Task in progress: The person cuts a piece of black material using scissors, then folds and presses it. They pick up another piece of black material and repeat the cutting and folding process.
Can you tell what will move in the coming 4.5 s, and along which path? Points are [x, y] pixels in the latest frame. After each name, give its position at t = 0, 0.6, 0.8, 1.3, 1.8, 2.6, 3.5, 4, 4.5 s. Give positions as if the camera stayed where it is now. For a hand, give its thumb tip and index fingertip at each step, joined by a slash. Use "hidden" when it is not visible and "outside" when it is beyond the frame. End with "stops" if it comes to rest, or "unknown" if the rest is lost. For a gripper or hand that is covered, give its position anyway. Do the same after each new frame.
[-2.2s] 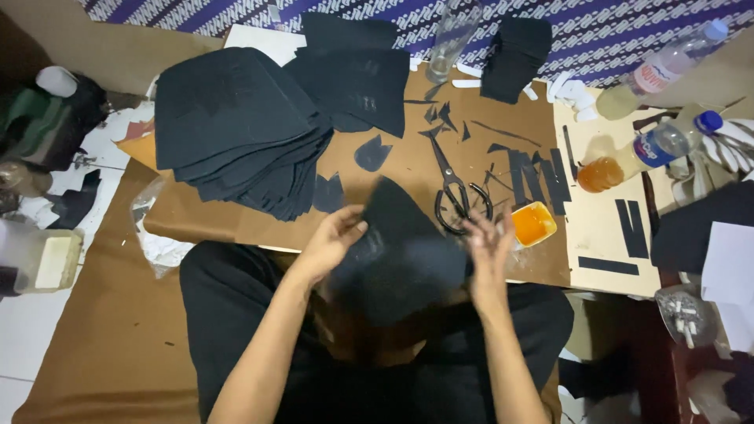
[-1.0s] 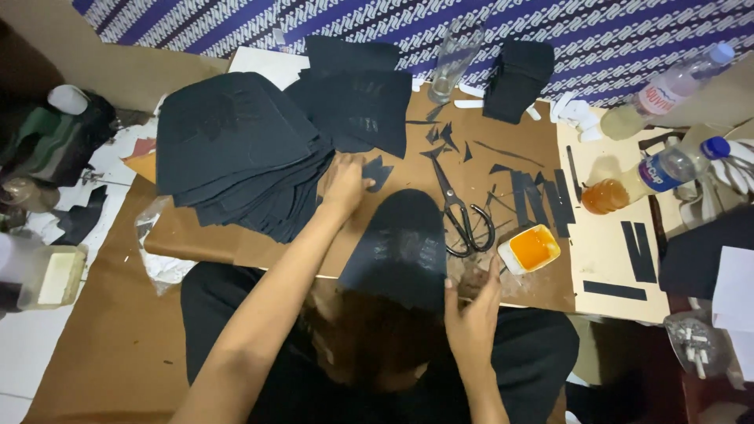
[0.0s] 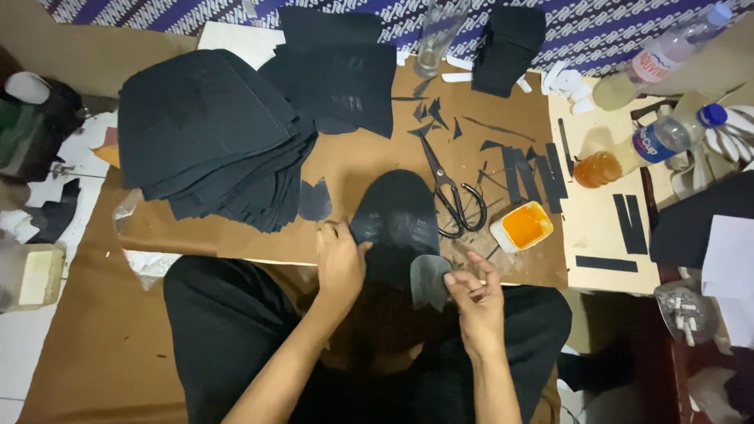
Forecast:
large rounded black shoe upper piece: [396, 230] [381, 235] stops
small tulip-shaped black patch: [430, 280] [406, 272] [398, 268] [390, 259] [384, 244] stops
left hand: [365, 245]/[346, 218] [369, 250]/[364, 242] [386, 266]/[383, 267] [377, 257]/[373, 258] [369, 240]/[365, 245] [370, 238]/[363, 246] [376, 237]/[394, 226] [369, 237]/[393, 229] [393, 230]/[387, 226]
right hand: [450, 282]/[469, 253] [427, 266]/[441, 243] [413, 266]/[432, 245] [403, 258]/[423, 245] [400, 242]/[419, 234] [400, 240]/[421, 234] [401, 240]/[421, 234] [389, 258]/[410, 248] [390, 261]/[410, 259]

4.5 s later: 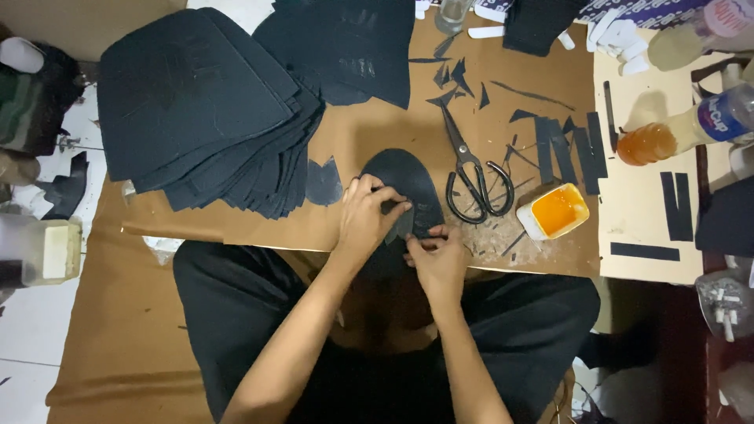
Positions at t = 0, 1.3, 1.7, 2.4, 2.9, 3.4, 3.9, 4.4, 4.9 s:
left hand: [407, 207]/[401, 203] [391, 228]/[397, 204] [392, 246]/[391, 208] [387, 257]/[379, 229] [390, 248]/[388, 225] [389, 234]/[391, 203] [389, 235]/[389, 196] [394, 236]/[406, 202] [414, 234]/[414, 202]
right hand: [403, 241]/[424, 240] [409, 232]/[428, 207] [412, 247]/[424, 210] [414, 252]/[418, 218] [409, 253]/[418, 218] [395, 228]/[407, 190] [394, 233]/[404, 192] [412, 252]/[431, 209] [495, 242]/[527, 210]

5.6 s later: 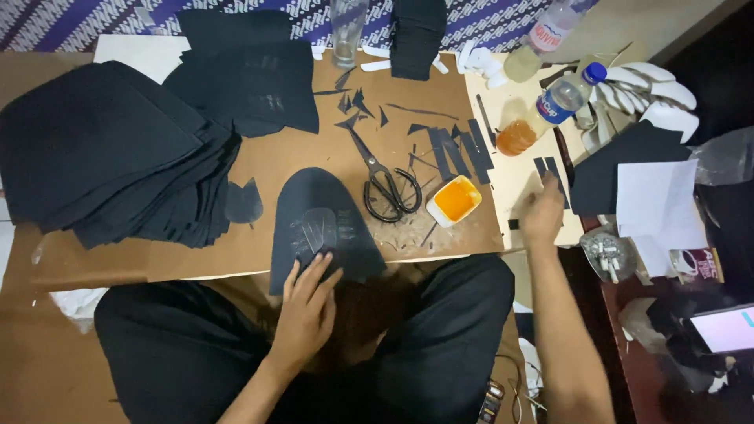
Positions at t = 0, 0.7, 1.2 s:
narrow black strip: [542, 172] [531, 167] [314, 307]
left hand: [328, 296]/[338, 272] [304, 321]/[313, 301] [325, 253]/[357, 266]
right hand: [532, 198]/[545, 175] [535, 176]/[555, 161] [350, 273]/[341, 264]

